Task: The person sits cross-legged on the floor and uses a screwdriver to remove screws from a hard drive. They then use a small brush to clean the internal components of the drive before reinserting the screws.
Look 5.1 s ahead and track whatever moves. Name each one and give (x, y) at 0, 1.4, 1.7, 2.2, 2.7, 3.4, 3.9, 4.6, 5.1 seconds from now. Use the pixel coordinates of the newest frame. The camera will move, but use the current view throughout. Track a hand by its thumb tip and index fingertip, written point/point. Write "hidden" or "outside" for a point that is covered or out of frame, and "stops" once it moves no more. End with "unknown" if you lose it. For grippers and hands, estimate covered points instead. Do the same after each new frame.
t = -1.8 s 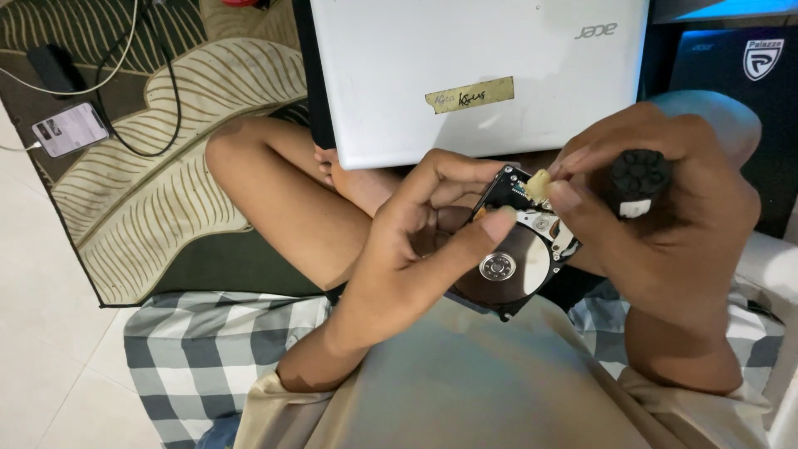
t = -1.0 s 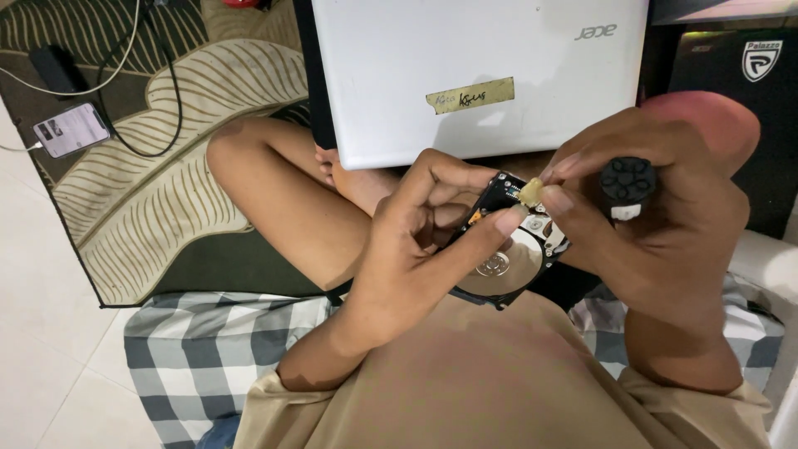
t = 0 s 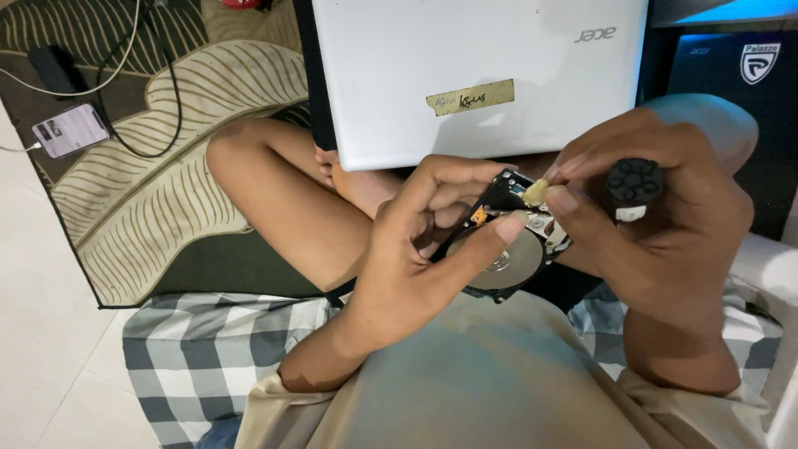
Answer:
open hard drive: (504, 238) (487, 217) (486, 219) (485, 222) (492, 219) (507, 223) (507, 231) (504, 249) (505, 252)
black and white screwdriver: (633, 193) (610, 202) (606, 198) (596, 189) (581, 182) (602, 201) (605, 221) (608, 234) (609, 231)
left hand: (513, 224)/(503, 177) (513, 219)/(505, 157) (510, 215)/(508, 160) (500, 215)/(504, 173) (499, 209)/(502, 174) (489, 204)/(486, 180) (493, 212)/(495, 189) (496, 227)/(499, 194) (494, 225)/(496, 196)
right hand: (547, 186)/(578, 162) (539, 170)/(571, 158) (522, 180)/(561, 152) (525, 183)/(544, 157) (523, 188)/(533, 162) (536, 193)/(544, 184) (538, 211)/(552, 196) (542, 216)/(553, 210) (544, 215)/(552, 207)

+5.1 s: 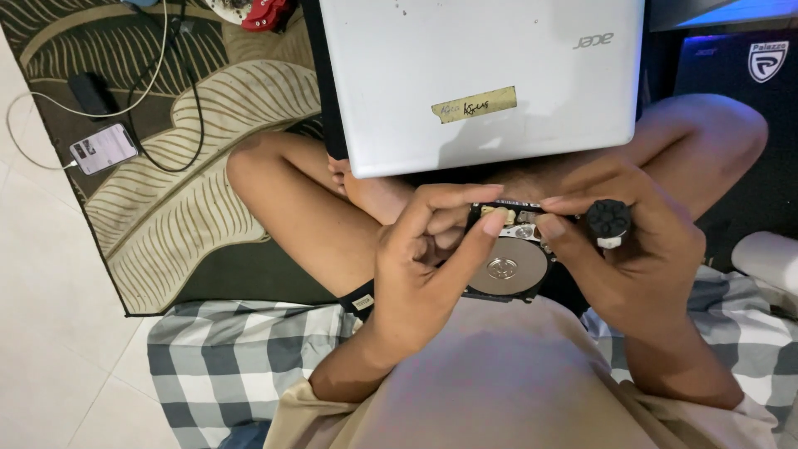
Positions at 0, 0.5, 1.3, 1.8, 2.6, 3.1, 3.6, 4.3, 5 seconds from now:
black and white screwdriver: (608, 227) (597, 211) (609, 196) (606, 207) (613, 206) (617, 214) (608, 217) (608, 200) (601, 213)
left hand: (496, 223)/(497, 195) (500, 219)/(501, 195) (505, 232)/(517, 187) (501, 229)/(510, 185) (495, 225)/(508, 189) (503, 229)/(508, 194) (500, 222)/(501, 200) (471, 210)/(504, 181) (483, 223)/(501, 169)
right hand: (546, 213)/(554, 206) (531, 213)/(537, 189) (528, 206)/(543, 196) (523, 207)/(537, 199) (555, 194)/(536, 199) (550, 214)/(556, 193) (544, 220)/(549, 202) (551, 200)/(556, 195) (546, 213)/(559, 189)

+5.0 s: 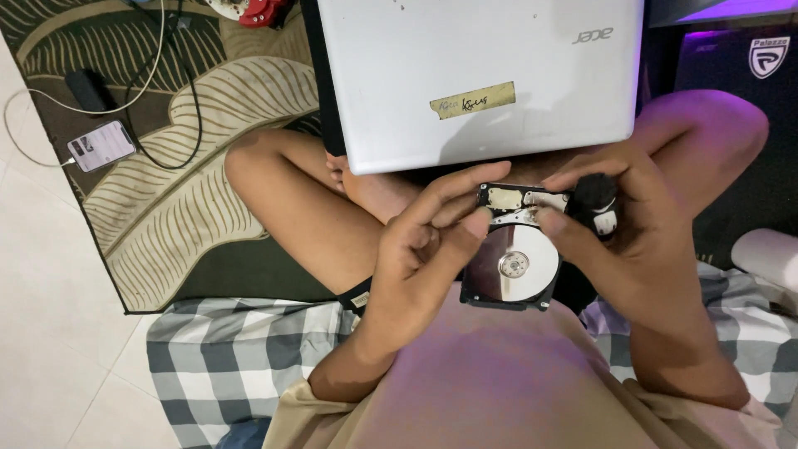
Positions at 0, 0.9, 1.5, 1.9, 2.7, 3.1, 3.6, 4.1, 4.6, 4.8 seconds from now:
open hard drive: (515, 244) (515, 246) (513, 246) (511, 246) (514, 240) (512, 241) (512, 241) (512, 243) (503, 236) (501, 231)
black and white screwdriver: (600, 210) (605, 212) (611, 203) (622, 199) (622, 194) (621, 196) (622, 195) (624, 197) (611, 198) (604, 198)
left hand: (480, 219)/(499, 166) (505, 224)/(505, 181) (503, 226)/(501, 182) (508, 228)/(499, 179) (508, 235)/(500, 169) (505, 230)/(503, 174) (504, 230)/(500, 176) (503, 228)/(502, 180) (507, 216)/(493, 176) (505, 211)/(495, 167)
right hand: (544, 209)/(557, 185) (556, 210)/(563, 193) (563, 201)/(555, 189) (578, 197)/(555, 190) (576, 193)/(559, 183) (574, 194)/(555, 187) (576, 194)/(554, 184) (577, 198)/(555, 187) (564, 198)/(547, 185) (563, 197)/(544, 181)

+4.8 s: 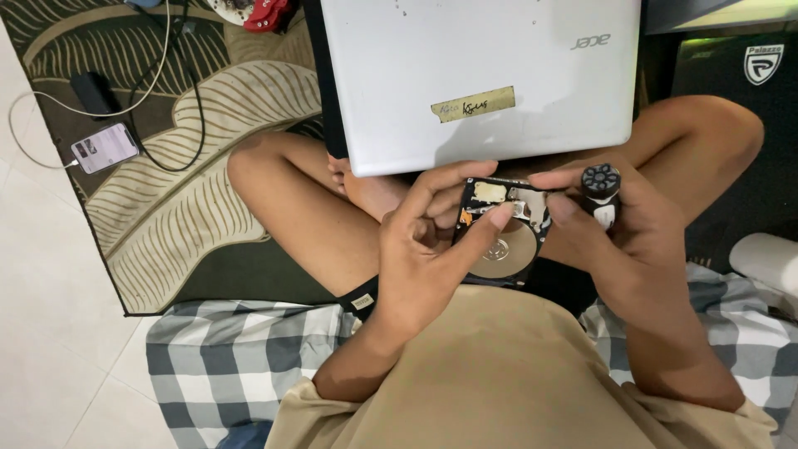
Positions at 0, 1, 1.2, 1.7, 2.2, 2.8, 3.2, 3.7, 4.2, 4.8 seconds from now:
open hard drive: (500, 231) (455, 154) (452, 112) (472, 84) stops
black and white screwdriver: (601, 198) (623, 143) (646, 97) outside outside (575, 1) (585, 6) (566, 22) (549, 44) (578, 16)
left hand: (504, 210)/(494, 168) (469, 151)/(449, 94) (496, 131)/(443, 53) (495, 112)/(484, 41) (508, 109)/(496, 11) (485, 66)/(490, 53) (490, 67)/(485, 60) (488, 67)/(486, 58) (492, 71)/(485, 62) (495, 72)/(485, 53)
right hand: (561, 197)/(542, 182) (621, 130)/(631, 96) (659, 82)/(663, 46) outside outside (540, 20)/outside (543, 22)/outside (531, 39)/outside (524, 57)/outside (538, 36)/outside

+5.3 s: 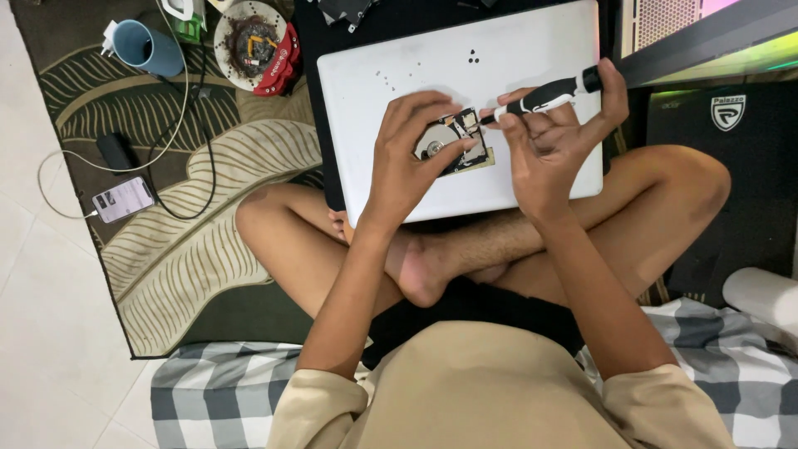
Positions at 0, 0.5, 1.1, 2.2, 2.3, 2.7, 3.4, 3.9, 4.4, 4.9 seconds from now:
black and white screwdriver: (540, 99) (511, 100) (504, 98) (490, 97) (492, 102) (493, 97) (492, 96) (495, 94) (495, 94) (582, 73)
left hand: (473, 142)/(461, 111) (466, 129)/(461, 110) (465, 129)/(462, 113) (467, 128)/(458, 120) (468, 128)/(458, 120) (463, 130)/(458, 119) (467, 127)/(460, 118) (467, 127)/(460, 116) (465, 129)/(459, 116) (468, 119)/(454, 100)
right hand: (514, 109)/(595, 71) (495, 108)/(543, 76) (490, 110)/(536, 75) (488, 111)/(501, 77) (475, 111)/(501, 83) (463, 118)/(497, 88) (475, 111)/(498, 76) (488, 108)/(509, 70) (488, 105)/(518, 64) (550, 82)/(640, 46)

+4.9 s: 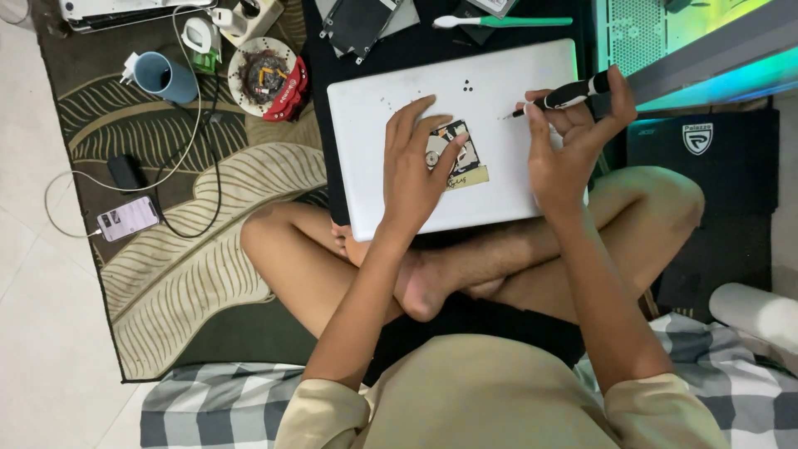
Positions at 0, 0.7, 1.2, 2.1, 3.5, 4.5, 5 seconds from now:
black and white screwdriver: (561, 96) (528, 104) (534, 103) (530, 107) (485, 126) (479, 122) (487, 127)
left hand: (463, 137)/(450, 120) (468, 148)/(472, 137) (469, 147)/(466, 142) (469, 148)/(468, 144) (447, 144)/(449, 124) (472, 181)/(456, 130) (468, 180)/(456, 130)
right hand: (535, 104)/(608, 73) (507, 114)/(568, 68) (510, 113)/(578, 69) (508, 123)/(573, 70) (467, 141)/(498, 104) (466, 144)/(484, 97) (480, 142)/(505, 102)

